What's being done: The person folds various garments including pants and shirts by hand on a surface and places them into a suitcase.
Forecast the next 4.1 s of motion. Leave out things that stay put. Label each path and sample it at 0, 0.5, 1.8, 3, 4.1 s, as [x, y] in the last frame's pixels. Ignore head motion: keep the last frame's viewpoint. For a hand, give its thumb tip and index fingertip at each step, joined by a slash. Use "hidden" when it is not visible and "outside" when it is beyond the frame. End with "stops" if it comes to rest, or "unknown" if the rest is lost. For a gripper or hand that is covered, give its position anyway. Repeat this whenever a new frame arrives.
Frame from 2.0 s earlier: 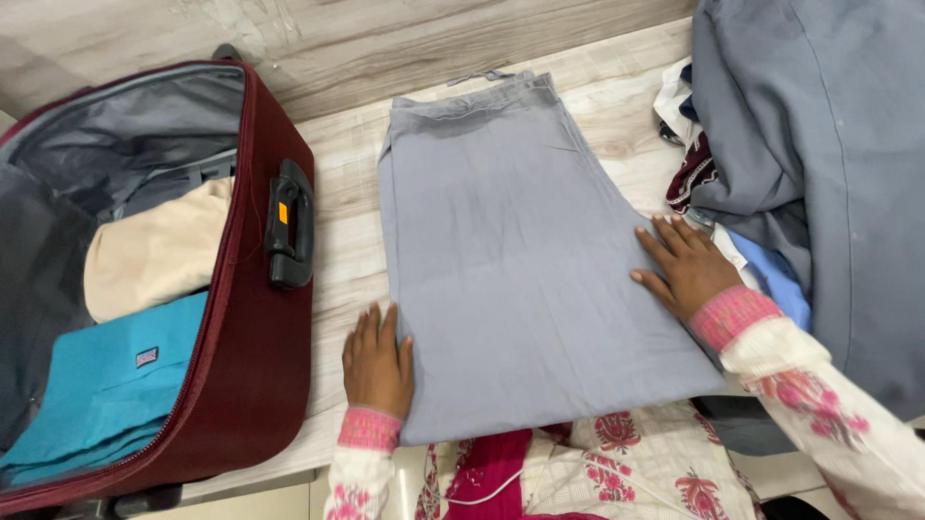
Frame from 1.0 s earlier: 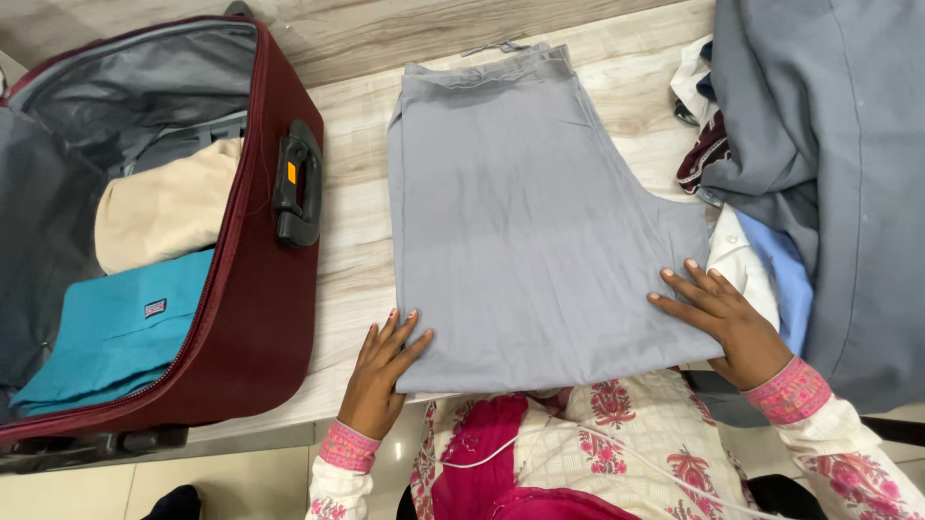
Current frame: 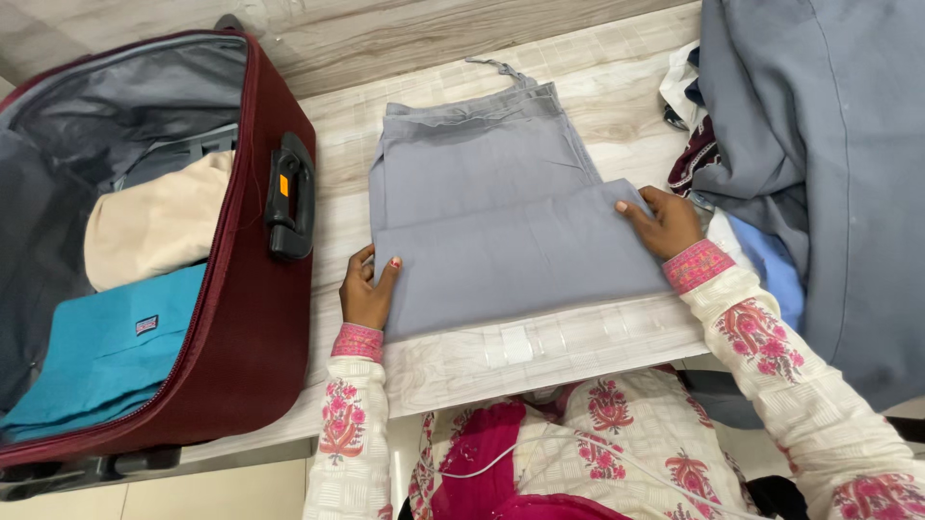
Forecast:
light grey drawstring pants: [506, 231] [511, 235] [502, 216] stops
left hand: [395, 263]/[376, 249] [432, 273]/[434, 247] [384, 244]/[411, 226] [394, 233]/[388, 239] [397, 227]/[365, 222]
right hand: [620, 207]/[630, 206] [605, 236]/[607, 207] [637, 212]/[565, 188] [601, 189]/[612, 200] [581, 183]/[611, 149]

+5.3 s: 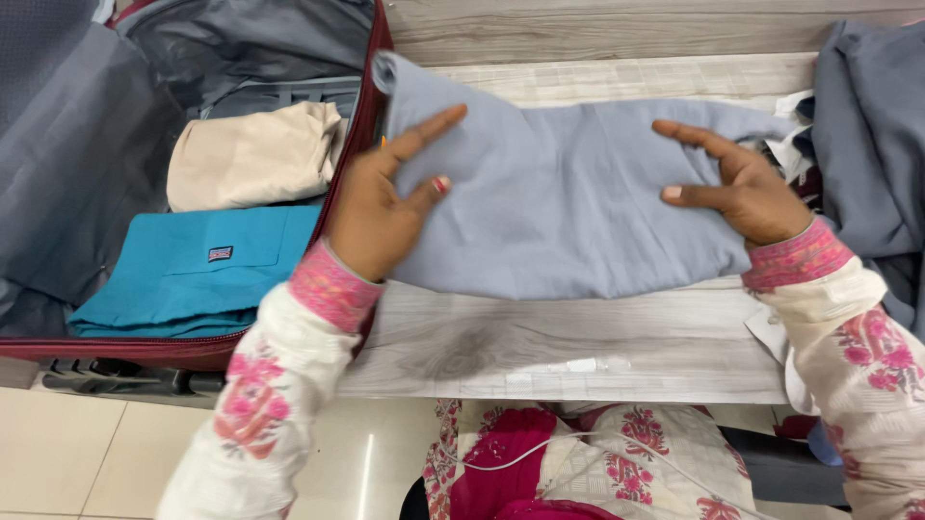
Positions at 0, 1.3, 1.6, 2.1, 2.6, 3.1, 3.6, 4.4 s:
light grey drawstring pants: [556, 195] [281, 124] [255, 125] [259, 124] [244, 133] [263, 112] stops
dark grey trousers: [874, 144] [874, 144] [874, 144] [874, 144] [874, 144] [874, 144] [874, 144] outside
left hand: [442, 188]/[455, 115] [226, 146]/[221, 116] [266, 186]/[251, 139] [279, 163]/[285, 148] [234, 218]/[219, 171] [356, 93]/[345, 45] [725, 229]/[725, 228] [878, 164]/[847, 172]
right hand: [663, 203]/[655, 131] [359, 151]/[335, 93] [369, 157]/[346, 152] [360, 172]/[327, 159] [317, 135]/[321, 136] [453, 232]/[452, 224] [755, 214]/[756, 210] outside

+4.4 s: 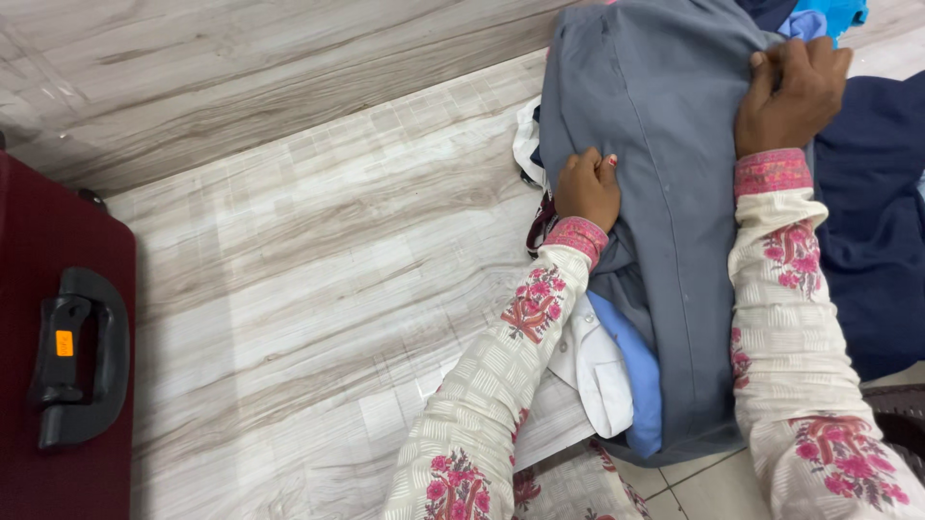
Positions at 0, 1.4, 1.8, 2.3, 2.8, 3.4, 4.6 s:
dark grey trousers: [672, 188] [434, 368] [456, 393] [436, 382] [449, 341] [453, 315] [424, 366]
left hand: [615, 156]/[597, 168] [423, 249]/[422, 235] [461, 321]/[457, 307] [279, 371]/[281, 385] [286, 364]/[282, 354] [268, 313]/[271, 317] [374, 439]/[382, 393]
right hand: [760, 69]/[770, 75] [441, 258]/[425, 250] [360, 327]/[342, 282] [400, 309]/[366, 270] [454, 193]/[446, 191] [480, 193]/[499, 181] [544, 468]/[534, 411]

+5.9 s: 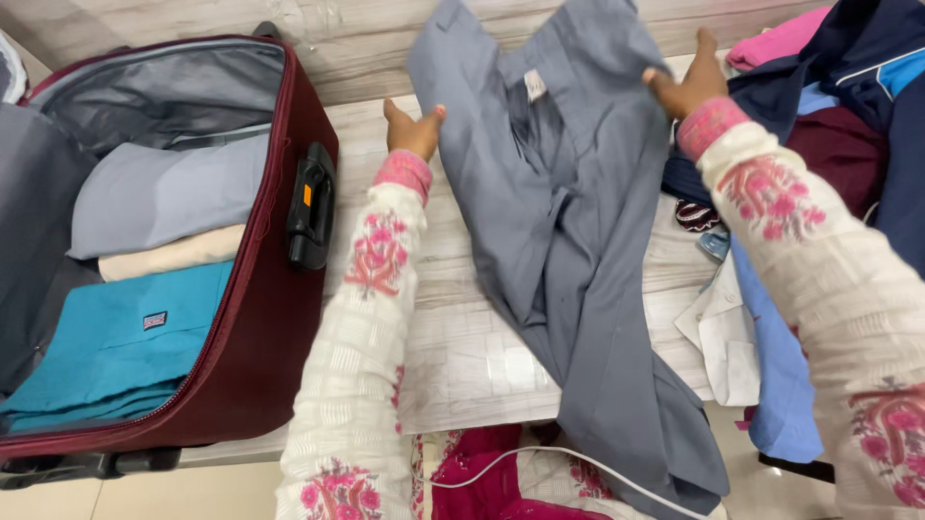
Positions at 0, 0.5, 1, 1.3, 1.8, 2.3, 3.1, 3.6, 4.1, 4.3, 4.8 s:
dark grey trousers: [564, 231] [566, 265] [583, 274] [578, 272] [581, 281] [531, 297] [524, 281] [509, 252] [516, 286] [514, 285] [530, 291]
left hand: [442, 116]/[388, 101] [531, 381]/[514, 387] [601, 404]/[606, 386] [584, 406]/[591, 393] [590, 353]/[606, 344] [369, 462]/[325, 432] [544, 274]/[524, 227] [510, 240]/[494, 197] [606, 310]/[571, 317] [594, 303]/[571, 310] [539, 260]/[549, 263]
right hand: [646, 81]/[694, 37] [643, 388]/[653, 378] [622, 443]/[631, 391] [654, 405]/[645, 381] [692, 377]/[654, 350] [779, 443]/[762, 424] [646, 203]/[668, 172] [650, 172]/[664, 156] [598, 275]/[644, 277] [607, 319]/[646, 319] [689, 302]/[665, 314]

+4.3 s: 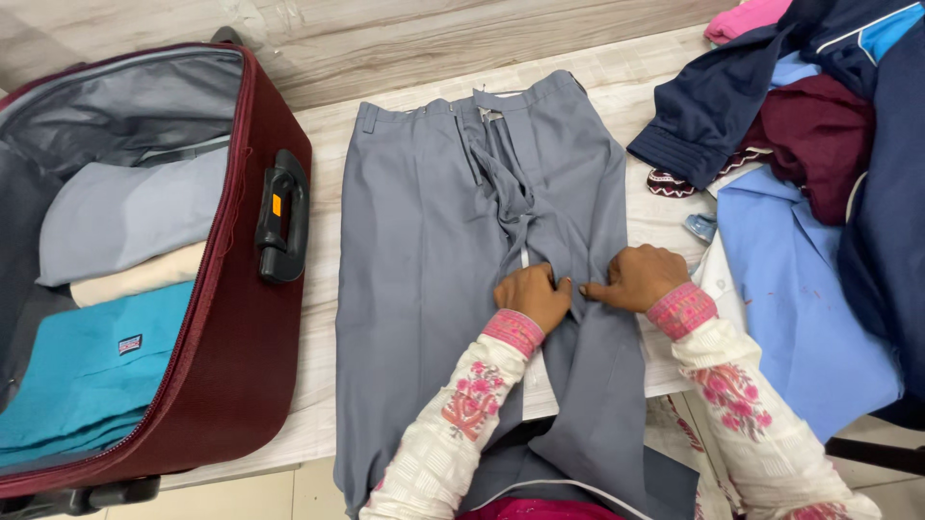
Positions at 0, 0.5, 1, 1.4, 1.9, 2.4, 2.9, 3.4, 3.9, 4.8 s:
dark grey trousers: [491, 267] [508, 272] [505, 264] [497, 274] [495, 285] [496, 280] [499, 279] [500, 244] [495, 264] [554, 273]
left hand: [571, 278]/[550, 287] [512, 239]/[523, 241] [510, 219]/[524, 215] [514, 256]/[517, 258] [574, 332]/[563, 348] [510, 310]/[507, 323] [526, 325]/[501, 288] [515, 215]/[488, 173] [508, 319]/[496, 265] [573, 233]/[536, 187]
right hand: [586, 293]/[625, 290] [664, 269]/[642, 283] [628, 332]/[630, 358] [637, 334]/[637, 346] [617, 349]/[618, 367] [765, 309]/[743, 323] [614, 313]/[613, 272] [561, 177]/[556, 145] [626, 274]/[595, 225] [625, 132]/[618, 131]

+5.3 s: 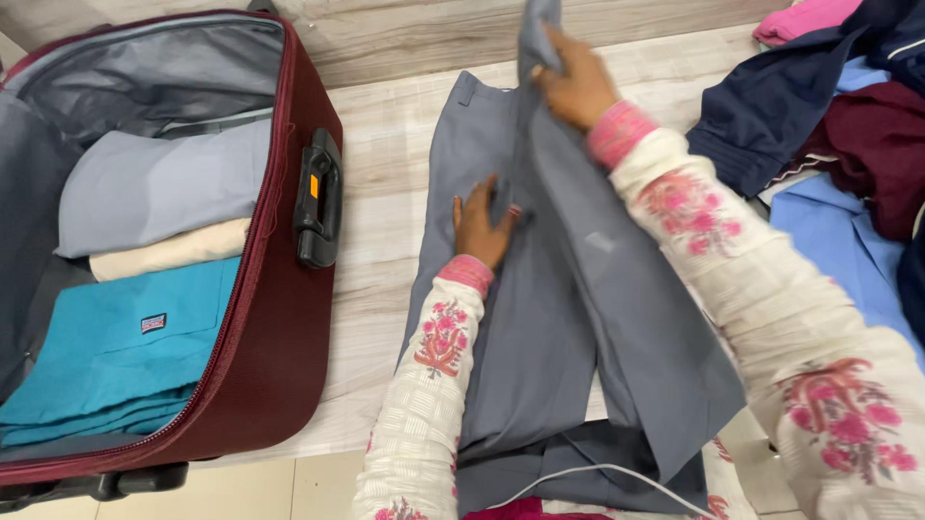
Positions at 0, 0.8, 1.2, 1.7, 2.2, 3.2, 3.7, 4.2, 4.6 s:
dark grey trousers: [564, 267] [538, 273] [546, 254] [549, 247] [548, 248] [551, 255] [567, 262] [550, 266] [553, 266]
left hand: [506, 208]/[488, 177] [450, 218]/[457, 184] [521, 238]/[503, 197] [447, 164]/[447, 154] [429, 216]/[430, 199] [586, 390]/[577, 347] [599, 411]/[584, 364] [540, 388]/[500, 354] [569, 373]/[531, 372]
right hand: [533, 80]/[534, 39] [587, 241]/[561, 212] [615, 178]/[580, 154] [639, 127]/[640, 113] [653, 181]/[646, 174] [631, 399]/[643, 381] [563, 455]/[570, 443] [587, 408]/[589, 390] [645, 342]/[628, 349]

